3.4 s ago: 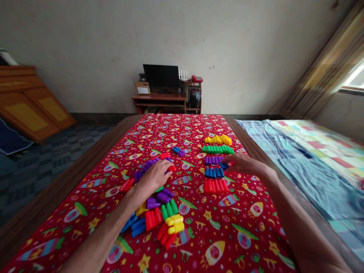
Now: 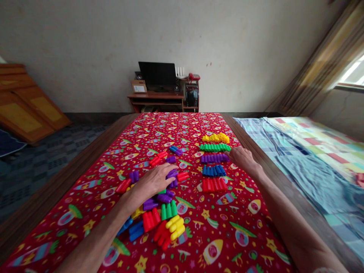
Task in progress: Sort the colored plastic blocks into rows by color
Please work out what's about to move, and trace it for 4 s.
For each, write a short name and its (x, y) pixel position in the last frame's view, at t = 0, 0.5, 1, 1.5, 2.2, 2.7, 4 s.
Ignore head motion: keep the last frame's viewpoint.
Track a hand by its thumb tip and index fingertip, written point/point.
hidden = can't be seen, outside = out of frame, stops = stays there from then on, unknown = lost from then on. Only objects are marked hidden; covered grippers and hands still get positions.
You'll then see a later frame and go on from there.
purple plastic block: (172, 174) (184, 173) (203, 159) (233, 158) (229, 158) stops
purple plastic block: (171, 159) (171, 159) (171, 159) (171, 159) (172, 163) (181, 167) (206, 158)
purple plastic block: hidden hidden hidden (177, 181) hidden hidden (179, 167)
left hand: (172, 177)/(177, 168) (187, 178)/(185, 158) (186, 173)/(186, 163) (172, 185)/(179, 174) (172, 166)/(176, 159) (189, 170)/(189, 167) (184, 167)/(185, 163)
right hand: (226, 152)/(233, 158) (190, 181)/(182, 177) (204, 162)/(202, 162) (235, 155)/(232, 155) (227, 153)/(227, 156) (192, 174)/(187, 169) (204, 162)/(203, 157)

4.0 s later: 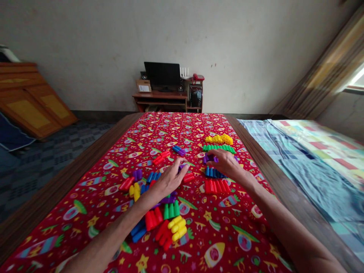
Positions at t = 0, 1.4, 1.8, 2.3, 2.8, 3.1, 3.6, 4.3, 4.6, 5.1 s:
purple plastic block: (182, 168) (209, 156) (224, 158) hidden hidden hidden hidden hidden hidden hidden
purple plastic block: hidden hidden (168, 171) (173, 167) (191, 173) (193, 170) (230, 154) hidden hidden hidden
blue plastic block: (173, 182) (173, 182) (173, 182) (173, 182) (173, 182) (173, 182) (173, 182) (185, 173) (191, 176) (228, 159)
left hand: (187, 167)/(188, 164) (190, 177)/(191, 165) (165, 178)/(170, 167) (174, 168)/(176, 167) (194, 170)/(190, 171) (195, 170)/(192, 171) (167, 183)/(174, 176) (185, 180)/(187, 169) (187, 181)/(189, 169) (185, 178)/(189, 172)
right hand: (208, 163)/(207, 158) (213, 162)/(205, 152) (225, 160)/(217, 154) (214, 163)/(207, 159) (198, 176)/(185, 167) (198, 174)/(190, 167) (233, 159)/(228, 157) unknown

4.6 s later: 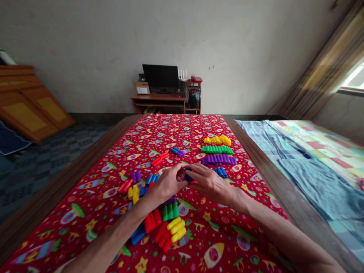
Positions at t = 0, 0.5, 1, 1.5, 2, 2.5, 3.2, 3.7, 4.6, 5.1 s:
blue plastic block: (189, 177) (225, 160) (228, 172) stops
blue plastic block: (175, 150) (175, 150) (175, 150) (175, 150) (169, 150) (172, 160) (229, 162) (228, 171) hidden hidden
purple plastic block: (180, 154) (180, 154) (180, 154) (180, 154) (176, 153) (176, 170) (175, 170) (181, 171) (232, 151) (233, 159)
left hand: (186, 182)/(188, 171) (184, 179)/(188, 173) (183, 186)/(191, 176) (154, 163)/(157, 157) (155, 158)/(157, 155) (176, 166)/(178, 168) (177, 174)/(177, 169) (179, 174)/(180, 168) (180, 169)/(183, 168) (177, 182)/(182, 178)
right hand: (190, 183)/(182, 177) (228, 166)/(221, 157) (232, 178)/(229, 176) unknown

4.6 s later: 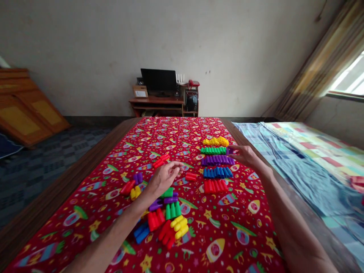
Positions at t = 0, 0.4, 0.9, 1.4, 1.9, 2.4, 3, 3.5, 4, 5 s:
purple plastic block: (230, 151) (231, 159) hidden hidden hidden hidden hidden hidden hidden hidden
purple plastic block: (170, 200) (170, 200) (170, 200) (178, 180) (187, 170) (214, 155) (223, 157) hidden hidden hidden
blue plastic block: (131, 221) (131, 221) (131, 221) (131, 221) (131, 221) (131, 221) (131, 221) (159, 193) (183, 170) (211, 172)
purple plastic block: (155, 205) (155, 205) (155, 205) (155, 205) (155, 205) (155, 205) (155, 205) (160, 198) (167, 196) (167, 196)
yellow plastic block: (143, 208) (143, 208) (143, 208) (143, 208) (143, 208) (143, 208) (143, 208) (152, 192) hidden hidden
blue three-peg plastic block: (142, 232) (142, 232) (142, 232) (142, 232) (142, 232) (142, 232) (142, 232) (157, 206) hidden hidden
left hand: (181, 169)/(184, 168) (178, 182)/(183, 178) (169, 186)/(173, 178) (175, 177)/(176, 176) (188, 174)/(186, 178) (180, 167)/(182, 168) (132, 223)/(138, 213) (151, 211)/(158, 203) (183, 173)/(181, 174) (165, 203)/(172, 188)
right hand: (228, 155)/(225, 150) (233, 161)/(228, 156) (185, 193)/(184, 192) (183, 183)/(181, 183) (189, 175)/(186, 168) (215, 159)/(208, 153) (221, 153)/(215, 151) (213, 156)/(212, 160) (191, 178)/(185, 165) (213, 175)/(210, 172)

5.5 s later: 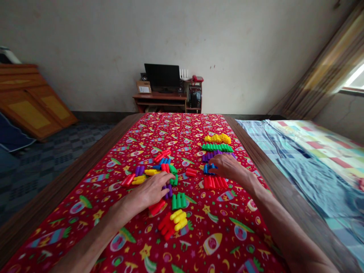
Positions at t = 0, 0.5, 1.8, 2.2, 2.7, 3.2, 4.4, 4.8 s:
purple plastic block: (169, 190) (181, 182) (227, 154) hidden hidden hidden hidden hidden
yellow plastic block: (151, 172) hidden hidden hidden (154, 173) (161, 170) (222, 135) (213, 133)
yellow plastic block: hidden hidden hidden hidden (160, 174) (155, 176) (168, 170) (165, 170)
left hand: (165, 188)/(173, 179) (179, 181)/(178, 171) (167, 169)/(170, 167) (164, 168)/(168, 166) (157, 171)/(160, 166) (161, 165)/(159, 161) (173, 173)/(173, 164) (170, 173)/(171, 164)
right hand: (211, 170)/(211, 167) (193, 181)/(188, 173) (230, 153)/(229, 154) (224, 149)/(223, 153) (199, 170)/(200, 175) (198, 175)/(199, 179) (223, 137)/(221, 133) (215, 132)/(214, 132)

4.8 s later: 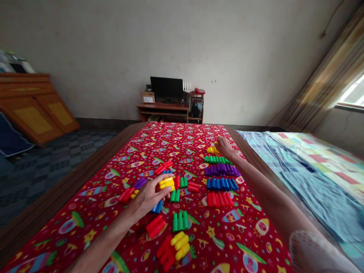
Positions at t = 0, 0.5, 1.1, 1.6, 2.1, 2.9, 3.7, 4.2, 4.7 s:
yellow plastic block: (217, 145) (220, 146) (227, 149) hidden hidden hidden hidden hidden hidden
yellow plastic block: (167, 184) (168, 184) (176, 191) (214, 144) (222, 145) (229, 149) stops
left hand: (172, 187)/(173, 177) (174, 189)/(174, 179) (176, 188)/(175, 176) (173, 183)/(175, 177) (173, 187)/(176, 187) (156, 177)/(162, 177) (160, 182)/(166, 182) stops
right hand: (219, 143)/(217, 144) (217, 142)/(218, 145) (181, 192)/(163, 189) (213, 150)/(210, 142) (224, 147)/(220, 145) (230, 142)/(228, 141) (225, 142)/(226, 143) (228, 144)/(230, 146) (231, 146)/(223, 144)

